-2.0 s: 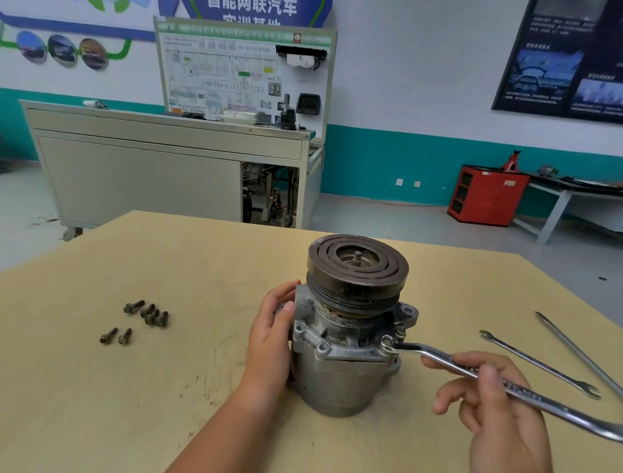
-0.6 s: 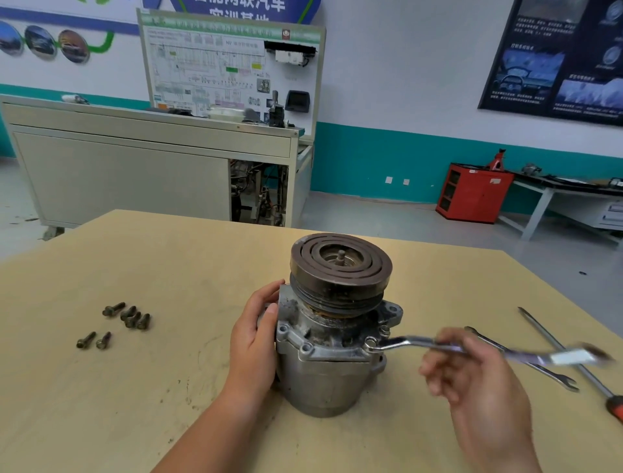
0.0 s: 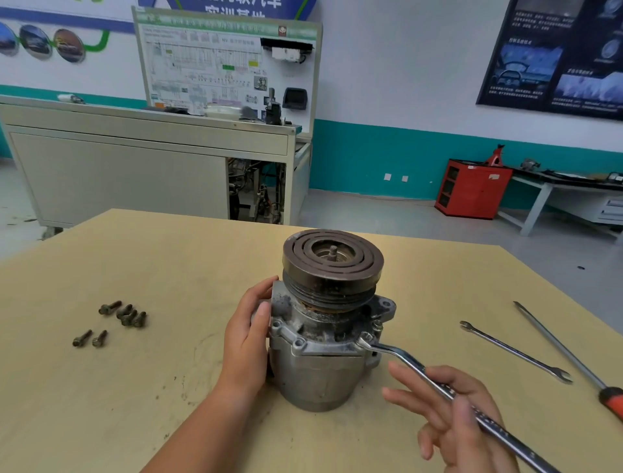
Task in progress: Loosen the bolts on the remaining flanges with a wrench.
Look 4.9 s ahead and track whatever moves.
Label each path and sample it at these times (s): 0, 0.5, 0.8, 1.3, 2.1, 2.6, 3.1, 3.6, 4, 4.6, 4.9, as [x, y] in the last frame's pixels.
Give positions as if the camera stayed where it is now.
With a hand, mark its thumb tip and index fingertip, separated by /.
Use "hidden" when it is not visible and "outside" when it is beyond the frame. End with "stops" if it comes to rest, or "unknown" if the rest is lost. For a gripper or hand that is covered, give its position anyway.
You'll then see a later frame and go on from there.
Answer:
chrome offset ring wrench: [465, 406] [427, 308] [485, 357] [482, 378] [470, 393] [459, 410] [433, 304] [479, 390] [481, 359] [479, 403] [466, 405]
left hand: [269, 301]/[281, 279] [290, 325]/[282, 278] [289, 324]/[281, 279] [288, 323]/[282, 279] [290, 317]/[282, 278] stops
right hand: [470, 403]/[410, 367] [428, 309]/[419, 321] [485, 333]/[453, 342] [468, 344]/[418, 352] [506, 399]/[440, 367] [449, 386]/[415, 381] [422, 301]/[416, 314] [515, 399]/[446, 374] [454, 335]/[426, 352] [494, 405]/[435, 372] [440, 370]/[411, 373]

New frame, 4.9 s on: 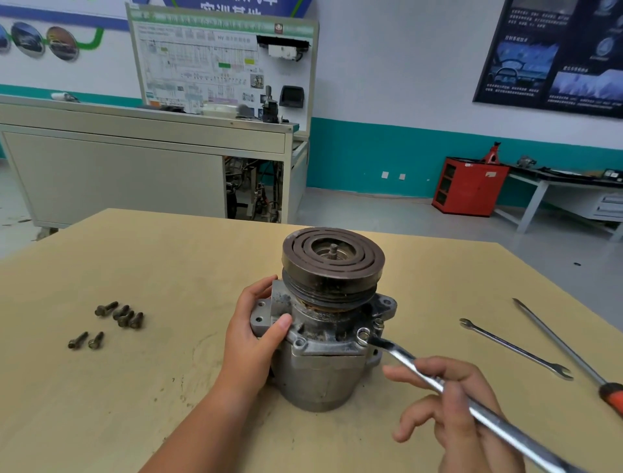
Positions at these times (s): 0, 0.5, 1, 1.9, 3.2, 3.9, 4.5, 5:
chrome offset ring wrench: [471, 407] [470, 337] [461, 414] [460, 411] [465, 409] [468, 425] [488, 346] [505, 386]
right hand: [444, 371]/[415, 373] [461, 316]/[444, 330] [448, 400]/[416, 379] [437, 388]/[407, 363] [450, 379]/[406, 374] outside/[405, 384] [464, 333]/[417, 333] [482, 365]/[462, 372]

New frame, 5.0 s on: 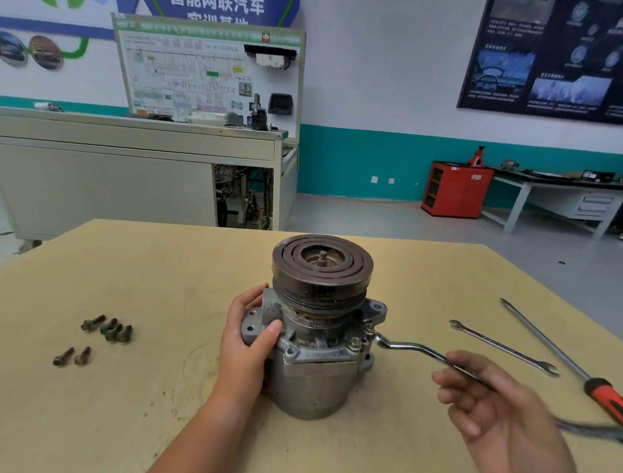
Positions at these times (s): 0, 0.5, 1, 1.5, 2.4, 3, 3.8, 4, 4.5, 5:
chrome offset ring wrench: [492, 385] [451, 425] [450, 318] [434, 426] [453, 410] [435, 318] [457, 409] [475, 366] [484, 363] [455, 408]
right hand: [469, 365]/[451, 373] [395, 400]/[380, 387] [442, 310]/[434, 311] [394, 414]/[374, 385] [399, 385]/[389, 381] [429, 322]/[402, 325] [389, 370]/[384, 373] [422, 351]/[390, 346] [442, 350]/[427, 333] [396, 364]/[378, 351]

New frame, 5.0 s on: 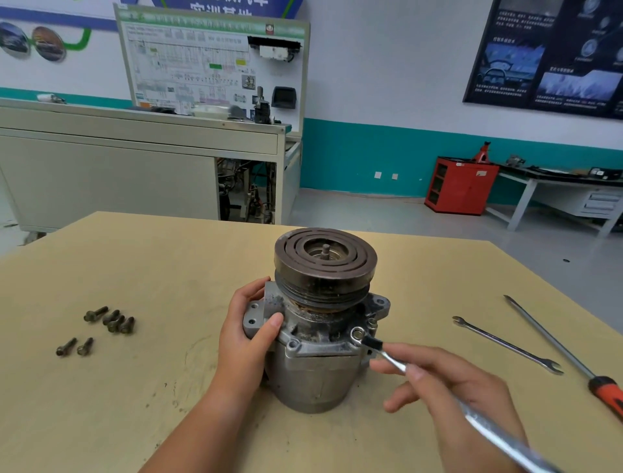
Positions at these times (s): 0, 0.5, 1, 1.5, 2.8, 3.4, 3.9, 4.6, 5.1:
chrome offset ring wrench: [458, 405] [471, 332] [440, 422] [458, 322] [487, 386] [457, 319] [468, 389] [430, 297] [450, 405]
right hand: [398, 359]/[380, 346] [454, 326]/[432, 322] [386, 388]/[362, 360] [445, 317]/[430, 310] [447, 359]/[420, 353] [417, 328]/[399, 334] [438, 354]/[415, 365] [422, 318]/[400, 318] [413, 387]/[374, 370]

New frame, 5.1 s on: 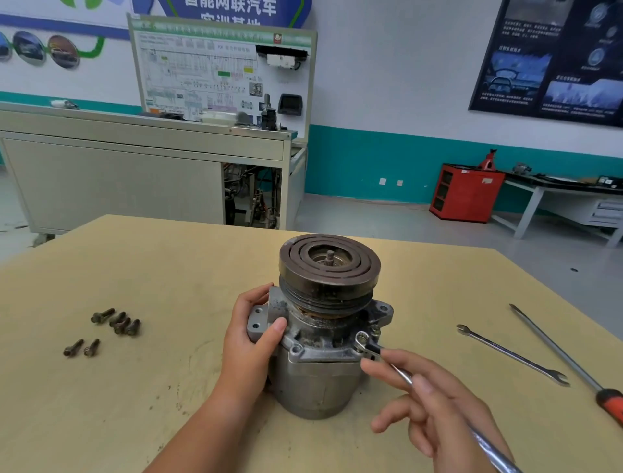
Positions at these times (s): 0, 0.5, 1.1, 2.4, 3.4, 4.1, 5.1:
chrome offset ring wrench: [453, 413] [435, 307] [471, 401] [472, 399] [474, 356] [448, 413] [476, 405]
right hand: [415, 394]/[376, 377] [421, 323]/[401, 323] [422, 364]/[392, 355] [418, 363]/[377, 343] [422, 354]/[388, 345] [403, 392]/[377, 369] [445, 365]/[412, 369]

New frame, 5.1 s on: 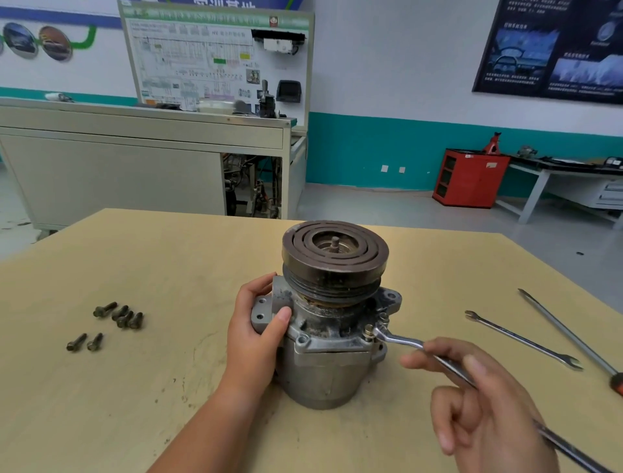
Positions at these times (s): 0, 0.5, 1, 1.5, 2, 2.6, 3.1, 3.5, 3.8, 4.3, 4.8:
chrome offset ring wrench: [494, 395] [488, 320] [488, 391] [461, 405] [446, 293] [451, 345] [456, 396] [446, 404] [472, 317] [448, 403] [472, 311]
left hand: [287, 311]/[278, 279] [286, 311]/[278, 279] [285, 312]/[278, 280] [287, 311]/[278, 280] [289, 312]/[278, 276] [273, 306]/[251, 271] [272, 308]/[264, 276] [273, 304]/[274, 286] stops
right hand: [460, 353]/[424, 358] [431, 320]/[409, 329] [422, 347]/[410, 358] [406, 371]/[385, 347] [423, 301]/[416, 302] unknown

